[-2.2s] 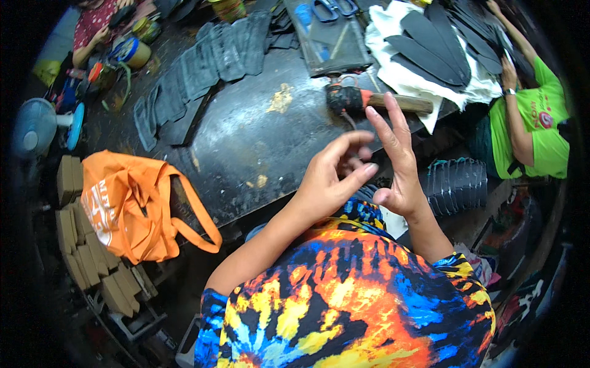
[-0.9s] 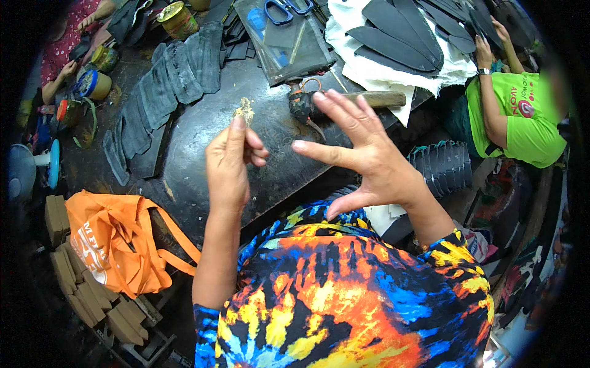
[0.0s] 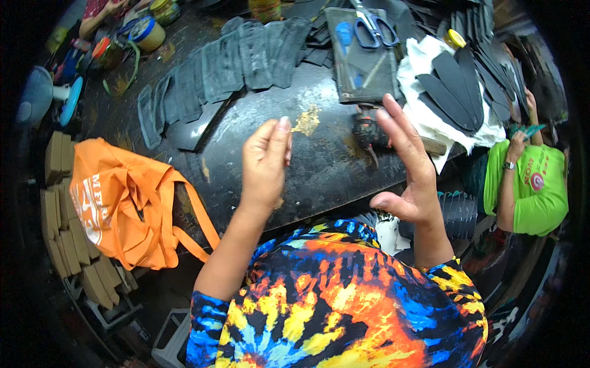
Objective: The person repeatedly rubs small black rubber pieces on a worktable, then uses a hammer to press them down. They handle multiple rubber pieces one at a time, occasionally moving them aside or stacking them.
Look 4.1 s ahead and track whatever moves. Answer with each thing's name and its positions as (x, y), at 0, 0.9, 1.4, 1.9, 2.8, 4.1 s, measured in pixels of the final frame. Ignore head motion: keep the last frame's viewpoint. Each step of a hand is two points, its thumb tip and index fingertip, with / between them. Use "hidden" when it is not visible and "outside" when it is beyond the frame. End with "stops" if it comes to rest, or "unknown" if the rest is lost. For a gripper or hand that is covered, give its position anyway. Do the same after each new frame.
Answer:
black flat work slab: (198, 129) (198, 129) (198, 129) (202, 132) (211, 135) (230, 227)
left hand: (295, 122)/(298, 142) (208, 156)/(166, 130) (220, 145)/(163, 121) (224, 146)/(162, 110) (226, 150)/(169, 104) (227, 112)/(218, 89)
right hand: (360, 213)/(377, 110) (289, 193)/(268, 148) (311, 180)/(302, 135) (257, 114)/(211, 95) (280, 142)/(254, 91) (311, 88)/(315, 42)

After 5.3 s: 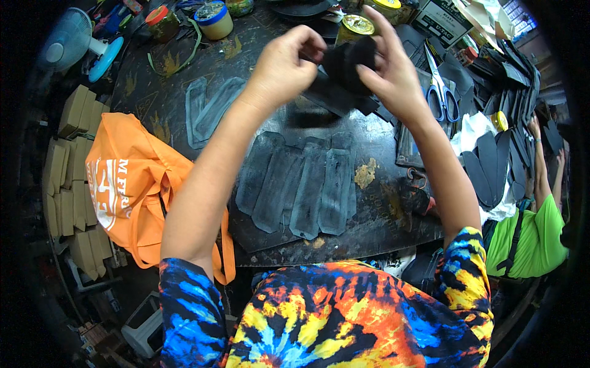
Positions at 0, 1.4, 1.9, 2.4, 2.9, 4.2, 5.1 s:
black rubber strip: (318, 99) (271, 97) (263, 92) stops
black rubber strip: (338, 87) (296, 83) (295, 84) (298, 67) (292, 68) (286, 91) (286, 91)
black rubber strip: (354, 69) (309, 65) (307, 67) (337, 50) (375, 90) (318, 99) (318, 99)
left hand: (306, 64)/(321, 48) (270, 58)/(280, 56) (268, 49)/(264, 30) (294, 61)/(286, 35) (288, 50)/(285, 32) (227, 73)/(221, 59) (179, 87)/(179, 86)
right hand: (362, 75)/(368, 15) (316, 44)/(313, 2) (316, 50)/(315, 8) (357, 40)/outside (388, 57)/(399, 4) (311, 63)/(303, 17) (273, 59)/(249, 36)

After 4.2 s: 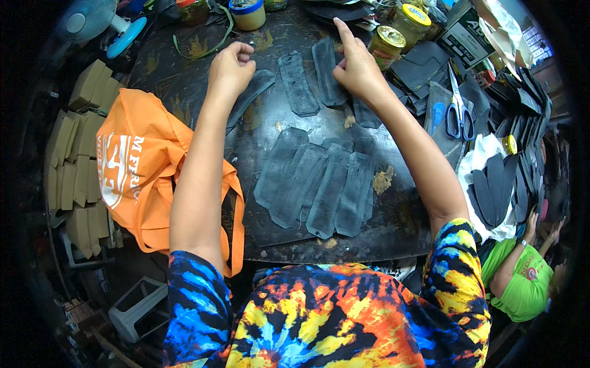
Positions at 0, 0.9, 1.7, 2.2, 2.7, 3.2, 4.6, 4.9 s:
bunch of overlapping black rubber strips: (315, 184) (315, 184) (315, 184) (315, 184) (315, 184) (315, 184) (183, 170) (192, 170)
black rubber strip: hidden hidden (275, 78) (262, 87) (267, 81) (270, 74) stops
left hand: (254, 65)/(249, 51) (204, 72)/(204, 71) (252, 56)/(252, 46) (261, 55)/(260, 44) (258, 49)/(248, 38) (299, 158)/(274, 125) (150, 152)/(115, 124) (151, 156)/(118, 141)
right hand: (338, 67)/(336, 20) (300, 58)/(279, 31) (296, 65)/(284, 30) (303, 68)/(291, 28) (306, 60)/(296, 24) (363, 179)/(377, 122) (178, 144)/(195, 64) (275, 199)/(248, 127)

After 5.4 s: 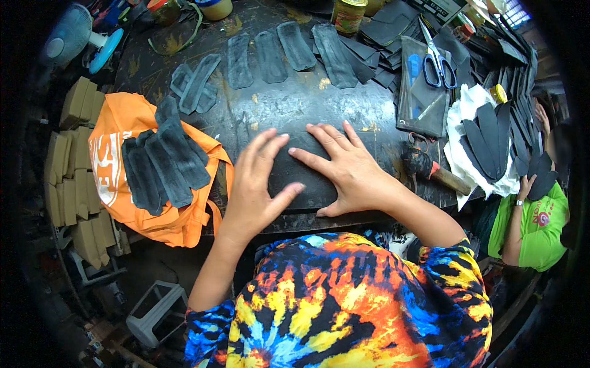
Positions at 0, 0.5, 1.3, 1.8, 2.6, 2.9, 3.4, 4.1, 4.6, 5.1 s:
black flat work slab: (309, 177) (331, 169) (299, 158) stops
wooden-handled hammer: (433, 169) (426, 170) (412, 172) stops
left hand: (297, 186)/(283, 137) (311, 208)/(295, 149) (299, 193)/(280, 141) (256, 200)/(243, 215) (252, 205)/(247, 191) (320, 234)/(308, 175) (324, 246)/(330, 225) (336, 238)/(327, 232) (312, 195)/(348, 121) (244, 146)/(203, 89)
right hand: (324, 207)/(296, 150) (426, 186)/(437, 164) (417, 174)/(426, 163) (355, 150)/(364, 143) (340, 238)/(325, 216) (312, 244)/(323, 235) (351, 269)/(316, 239) (384, 273)/(350, 217) (333, 132)/(318, 66) (340, 227)/(290, 173)

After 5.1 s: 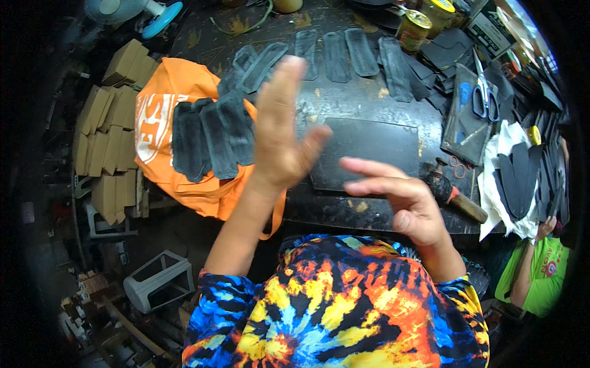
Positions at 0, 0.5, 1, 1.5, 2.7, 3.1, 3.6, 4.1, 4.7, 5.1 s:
small stack of black rubber strips: (187, 143) (187, 144) (158, 116) (291, 148) (242, 152) (246, 144) stops
black rubber strip: hidden (194, 151) (154, 139) (308, 166) (329, 132) (373, 154) (376, 162) (366, 175) (361, 181) (363, 183)
left hand: (318, 130)/(290, 69) (187, 133)/(174, 126) (144, 125)/(137, 101) (304, 145)/(299, 99) (234, 141)/(226, 130) (257, 140)/(244, 113) (372, 155)/(369, 115) (367, 167)/(368, 145) (361, 172)/(363, 156) (357, 176)/(362, 161)
right hand: (396, 220)/(354, 165) (391, 187)/(378, 152) (381, 176)/(365, 140) (352, 147)/(353, 119) (337, 117)/(337, 83) (384, 148)/(380, 129) (391, 155)/(389, 136) (382, 165)/(378, 150) (376, 174)/(373, 164) (377, 176)/(375, 171)

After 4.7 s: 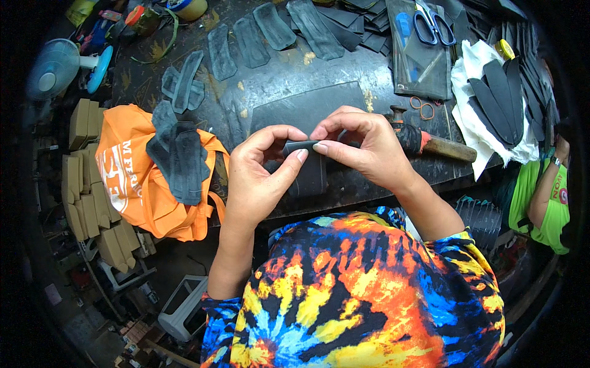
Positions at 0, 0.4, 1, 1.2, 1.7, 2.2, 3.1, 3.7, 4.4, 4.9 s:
black rubber strip: (306, 162) (308, 164) (311, 165) (313, 164) (315, 166) (314, 124) (313, 153) stops
left hand: (303, 153)/(300, 135) (300, 158)/(300, 140) (303, 161)/(302, 141) (305, 161)/(305, 141) (310, 158)/(301, 128) (275, 150)/(267, 131) (306, 149)/(301, 124) (310, 153)/(307, 134) (309, 157)/(306, 142) (306, 157)/(305, 141)
right hand: (319, 149)/(314, 139) (321, 152)/(318, 146) (321, 155)/(319, 146) (321, 154)/(319, 145) (318, 153)/(316, 145) (370, 112)/(374, 90) (328, 148)/(319, 124) (325, 149)/(321, 136) (328, 152)/(323, 141) (326, 150)/(323, 143)

